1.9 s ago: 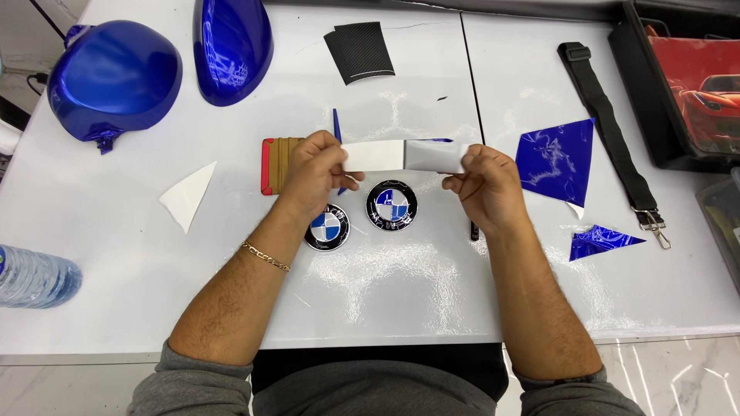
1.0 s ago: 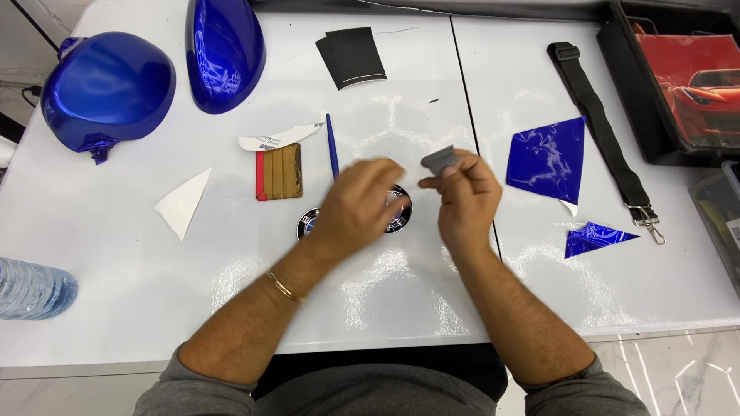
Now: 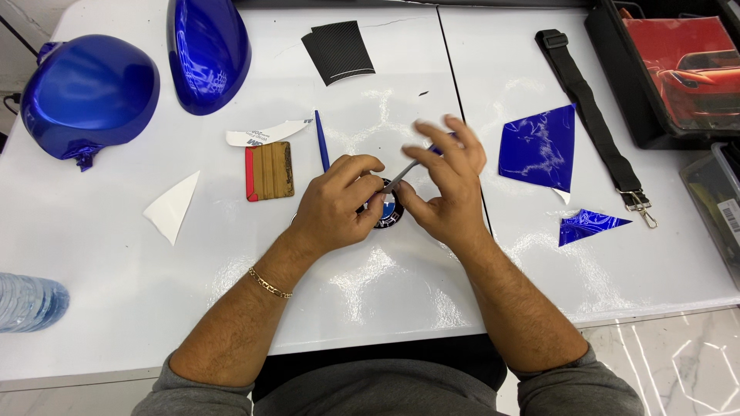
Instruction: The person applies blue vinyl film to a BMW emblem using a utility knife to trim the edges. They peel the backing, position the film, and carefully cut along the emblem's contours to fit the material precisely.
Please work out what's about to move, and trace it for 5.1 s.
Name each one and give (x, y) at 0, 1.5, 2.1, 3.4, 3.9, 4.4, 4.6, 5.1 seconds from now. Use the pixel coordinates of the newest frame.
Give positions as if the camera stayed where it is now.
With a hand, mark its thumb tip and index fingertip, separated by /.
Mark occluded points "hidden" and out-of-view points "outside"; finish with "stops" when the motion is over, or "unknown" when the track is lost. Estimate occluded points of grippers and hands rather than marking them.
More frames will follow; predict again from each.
blue vinyl film strip: (410, 166) (413, 188) (429, 134) (428, 131) (431, 131) stops
round BMW emblem: (380, 205) (368, 162) (375, 90) (380, 101) stops
left hand: (380, 190)/(380, 190) (363, 156)/(364, 153) (363, 71)/(367, 71) (370, 85)/(379, 74) (374, 89)/(373, 99) (374, 93)/(380, 85) (375, 93)/(381, 77) (377, 98)/(384, 72)
right hand: (392, 176)/(403, 149) (394, 191)/(404, 182) (402, 126)/(425, 126) (397, 115)/(419, 121) stops

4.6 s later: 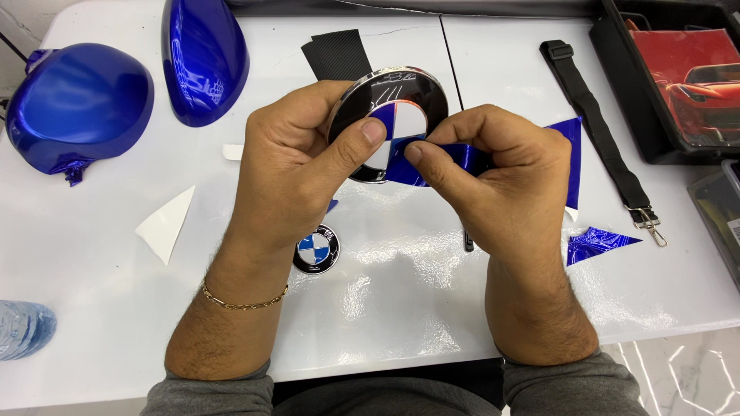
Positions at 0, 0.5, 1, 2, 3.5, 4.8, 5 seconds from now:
blue vinyl film strip: (443, 159) (441, 156) (439, 151) (427, 162) (417, 152) (418, 156) (418, 159)
left hand: (382, 126)/(389, 106) (384, 130)/(391, 100) (377, 125)/(383, 110) (372, 121)/(382, 116) (378, 108)/(374, 122) stops
right hand: (408, 140)/(431, 154) (406, 139)/(434, 152) (400, 138)/(452, 123) (406, 152)/(424, 135) (377, 137)/(407, 130) (390, 144)/(387, 128) (399, 138)/(397, 143)

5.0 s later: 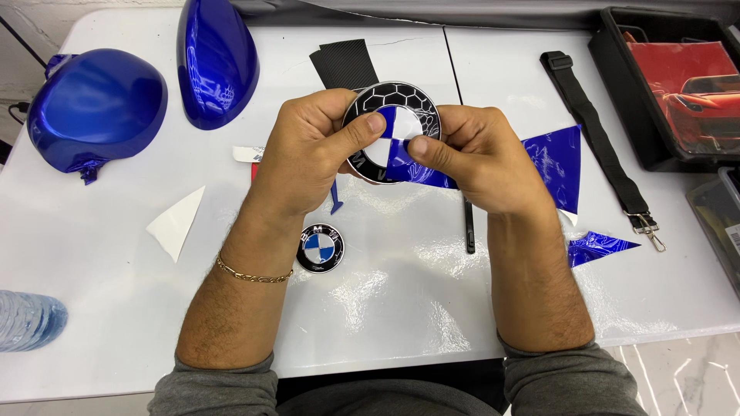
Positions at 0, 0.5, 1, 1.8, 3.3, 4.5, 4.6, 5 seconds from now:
blue vinyl film strip: (425, 165) (419, 175) (418, 154) (419, 161) (411, 167) (409, 157) stops
left hand: (383, 118)/(381, 134) (384, 122)/(369, 141) (388, 124)/(390, 128) (388, 128)/(386, 139) (382, 124)/(375, 138) (386, 122)/(389, 127) (386, 123)/(392, 117) (385, 125)/(379, 139)
right hand: (408, 145)/(405, 150) (424, 161)/(402, 156) (395, 150)/(382, 118) (390, 145)/(380, 128) (384, 148)/(384, 144) (399, 146)/(379, 118) (398, 144)/(381, 125) (390, 146)/(376, 125)

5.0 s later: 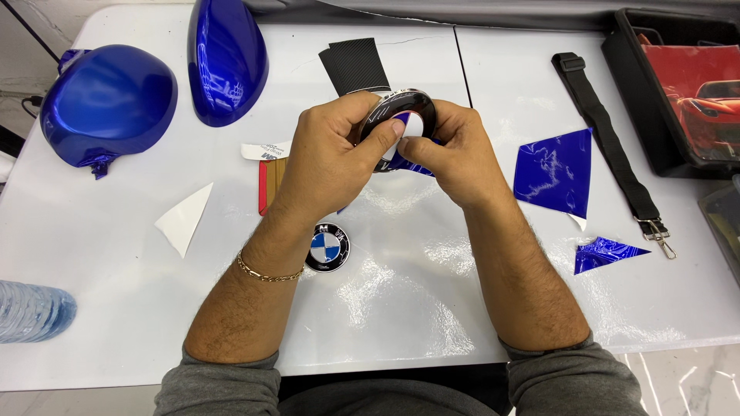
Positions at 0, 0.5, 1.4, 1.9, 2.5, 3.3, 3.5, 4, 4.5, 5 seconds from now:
blue vinyl film strip: (416, 159) (417, 159) (424, 166) (416, 156) (413, 147) (418, 148) (416, 147) (427, 134) (437, 141) (437, 145)
round BMW emblem: (397, 131) (398, 131) (396, 133) (388, 129) (382, 123) (386, 123) (383, 120) (390, 115) (395, 129) (395, 135)
left hand: (397, 123)/(391, 137) (398, 123)/(387, 142) (388, 119)/(391, 117) (382, 115)/(385, 113) (379, 110)/(381, 110) (382, 108)/(385, 109) (377, 105)/(382, 107) (383, 112)/(383, 101) (390, 141)/(393, 89) (390, 145)/(397, 95)
right hand: (401, 145)/(388, 124) (404, 145)/(387, 121) (384, 158)/(388, 143) (384, 162)/(388, 136) (401, 164)/(393, 126) (392, 154)/(405, 134) (404, 159)/(407, 133) (403, 150)/(407, 110) (400, 164)/(411, 119) (411, 147)/(409, 126)

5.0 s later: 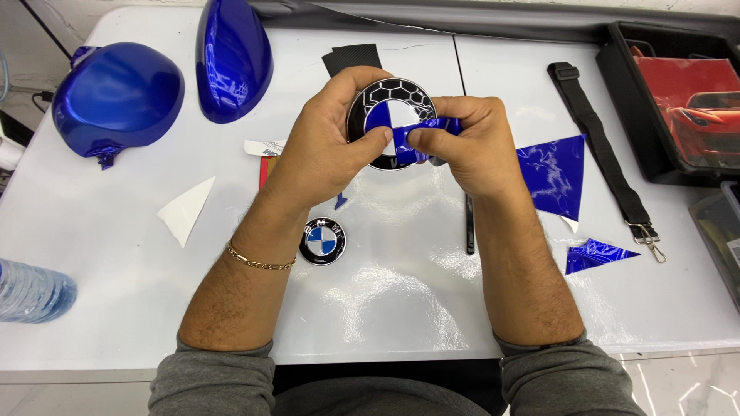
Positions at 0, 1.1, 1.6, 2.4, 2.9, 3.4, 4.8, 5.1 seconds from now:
blue vinyl film strip: (431, 135) (428, 138) (423, 133) (378, 70) (353, 41) (381, 77) (372, 98) (371, 110)
round BMW emblem: (392, 124) (393, 122) (381, 119) (339, 89) (338, 79) (358, 110) (346, 123) (342, 136)
black and red utility knife: (469, 215) (469, 215) (469, 215) (463, 207) (569, 102) (444, 73) (503, 88) (439, 143)
left hand: (386, 133)/(394, 85) (390, 130)/(395, 84) (399, 145)/(377, 84) (365, 96)/(348, 55) (332, 80)/(320, 55) (353, 109)/(334, 89) (355, 103)/(332, 114) (341, 125)/(336, 118)
right hand: (407, 137)/(405, 117) (406, 135)/(406, 126) (484, 77)/(440, 60) (467, 217)/(477, 224) (623, 250)/(606, 88) (406, 118)/(465, 86) (615, 172)/(539, 71) (442, 161)/(450, 123)

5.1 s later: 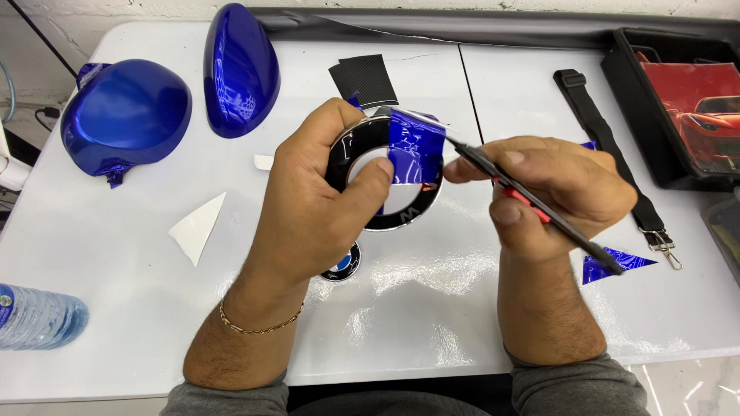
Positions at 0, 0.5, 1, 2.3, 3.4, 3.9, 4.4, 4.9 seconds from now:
blue vinyl film strip: (416, 144) (413, 176) (416, 173) (419, 177) (425, 183) (424, 178) (424, 170) (424, 170)
round BMW emblem: (385, 172) (373, 203) (375, 198) (380, 199) (383, 204) (384, 197) (384, 192) (385, 191)
black and red utility knife: (534, 206) (535, 232) (538, 225) (540, 230) (552, 237) (548, 231) stops
left hand: (384, 161)/(379, 153) (382, 199)/(373, 189) (384, 195)/(372, 185) (389, 197)/(373, 190) (389, 204)/(377, 195) (391, 194)/(379, 189) (392, 187)/(381, 179) (392, 186)/(381, 180)
right hand: (500, 201)/(505, 160) (463, 218)/(499, 200) (444, 203)/(477, 191) (444, 198)/(471, 196) (456, 203)/(480, 203) (453, 199)/(480, 198) (447, 192)/(478, 196) (448, 190)/(480, 197)

